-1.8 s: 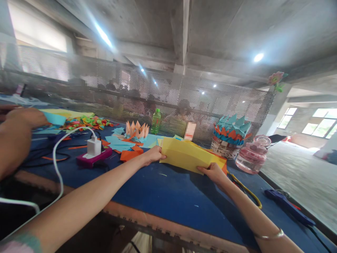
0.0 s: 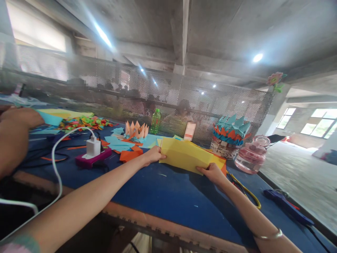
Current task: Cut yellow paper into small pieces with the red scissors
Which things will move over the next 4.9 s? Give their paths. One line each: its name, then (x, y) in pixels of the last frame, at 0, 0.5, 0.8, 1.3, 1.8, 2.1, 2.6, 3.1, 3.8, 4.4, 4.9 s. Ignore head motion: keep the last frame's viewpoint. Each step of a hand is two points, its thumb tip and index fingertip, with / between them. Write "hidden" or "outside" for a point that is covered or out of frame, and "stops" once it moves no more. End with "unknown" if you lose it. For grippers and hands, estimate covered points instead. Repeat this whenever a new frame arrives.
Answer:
yellow paper sheet: (185, 156) (185, 155) (184, 155) (185, 154) (185, 156) (184, 154) (182, 151) (180, 152) (178, 149) (171, 143) (170, 142)
left hand: (168, 159)/(169, 158) (167, 157)/(168, 157) (166, 157)/(166, 158) (168, 153)/(169, 153) (170, 150)/(170, 152) (169, 147)/(167, 149) (174, 149)/(175, 150) (182, 159)/(182, 158) (182, 159)/(182, 156) (175, 152)/(175, 149) (174, 151)/(173, 147)
right hand: (195, 167)/(195, 167) (195, 167)/(194, 168) (194, 167)/(193, 170) (196, 165)/(191, 166) (198, 158)/(193, 167) (195, 160)/(194, 173) (191, 159)/(185, 169) (189, 162)/(185, 174) (191, 162)/(192, 174) (215, 155)/(212, 156) (240, 189)/(243, 190)

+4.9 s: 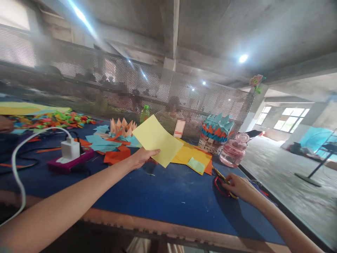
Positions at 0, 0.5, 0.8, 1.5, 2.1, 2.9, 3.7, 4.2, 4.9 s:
yellow paper sheet: (158, 141) (157, 140) (152, 137) (152, 135) (156, 139) (157, 140) (157, 140) (157, 140) (160, 142)
scissors with red and yellow handles: (224, 184) (223, 168) (188, 159) (186, 165) (186, 167) stops
left hand: (162, 151)/(161, 146) (161, 150)/(161, 146) (157, 146)/(156, 144) (155, 144)/(156, 139) (159, 148)/(161, 141) (160, 149)/(161, 142) (160, 149)/(162, 142) (160, 149)/(161, 141) (161, 152)/(164, 145)
right hand: (222, 183)/(225, 183) (216, 166)/(218, 158) (180, 161)/(184, 156) (179, 161)/(178, 165) (179, 163)/(177, 166) (178, 164)/(177, 168) (175, 167)/(176, 168) (174, 166)/(178, 169) (177, 164)/(179, 171)

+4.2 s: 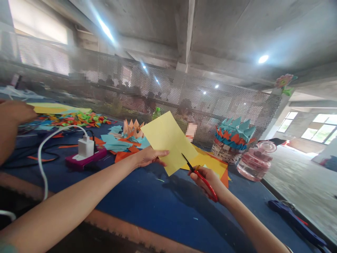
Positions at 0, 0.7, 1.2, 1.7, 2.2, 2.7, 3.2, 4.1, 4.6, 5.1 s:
yellow paper sheet: (168, 143) (172, 145) (173, 145) (173, 146) (174, 147) (175, 148) (176, 149) (178, 154) (181, 160) (181, 159)
left hand: (172, 153)/(173, 145) (173, 156)/(176, 148) (174, 156)/(176, 149) (173, 157)/(176, 150) (175, 158)/(178, 150) (177, 160)/(180, 152) (177, 160)/(181, 153) (180, 166)/(185, 159) (182, 171)/(186, 164) (183, 172)/(187, 164)
right hand: (187, 174)/(190, 176) (190, 172)/(191, 179) (188, 172)/(194, 181) (188, 172)/(192, 180) (189, 171)/(191, 180) (192, 173)/(194, 181) stops

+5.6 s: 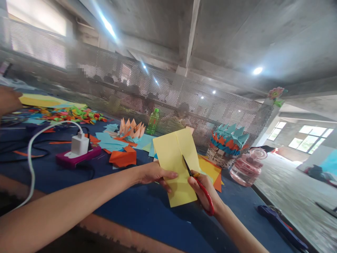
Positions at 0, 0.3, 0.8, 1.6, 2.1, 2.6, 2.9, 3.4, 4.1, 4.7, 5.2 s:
scissors with red and yellow handles: (197, 183) (198, 183) (198, 183) (197, 184) (196, 183) (196, 182) (195, 181) (195, 180) (195, 180) (193, 174) (192, 173)
left hand: (180, 178)/(184, 171) (180, 178)/(184, 171) (179, 177)/(183, 171) (172, 151)/(175, 149) stops
right hand: (188, 177)/(185, 183) (184, 176)/(186, 183) (184, 178)/(182, 185) (182, 177)/(185, 186) (186, 178)/(183, 184) (185, 176)/(183, 181) (182, 175)/(182, 177) (182, 174)/(186, 181) (182, 174)/(184, 181) (180, 168)/(182, 176) (179, 168)/(183, 175)

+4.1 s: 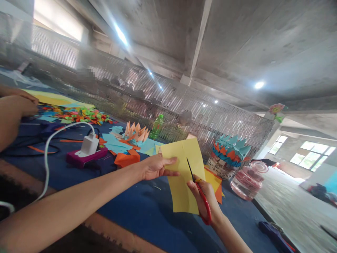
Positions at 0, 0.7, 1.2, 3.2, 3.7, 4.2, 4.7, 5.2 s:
yellow paper sheet: (184, 174) (182, 175) (182, 175) (183, 181) (183, 181) (183, 181) (183, 183) (181, 185)
scissors with red and yellow handles: (199, 188) (196, 182) (195, 180) (195, 175) stops
left hand: (181, 159)/(182, 154) (180, 158)/(182, 156) (180, 158)/(181, 156) (182, 164)/(184, 162) (182, 163)/(185, 161) (182, 164)/(185, 161) (182, 166)/(185, 164) (183, 166)/(185, 164)
right hand: (186, 180)/(187, 188) (184, 174)/(185, 183) (184, 174)/(186, 182) (185, 167)/(187, 177) (185, 167)/(189, 178) unknown

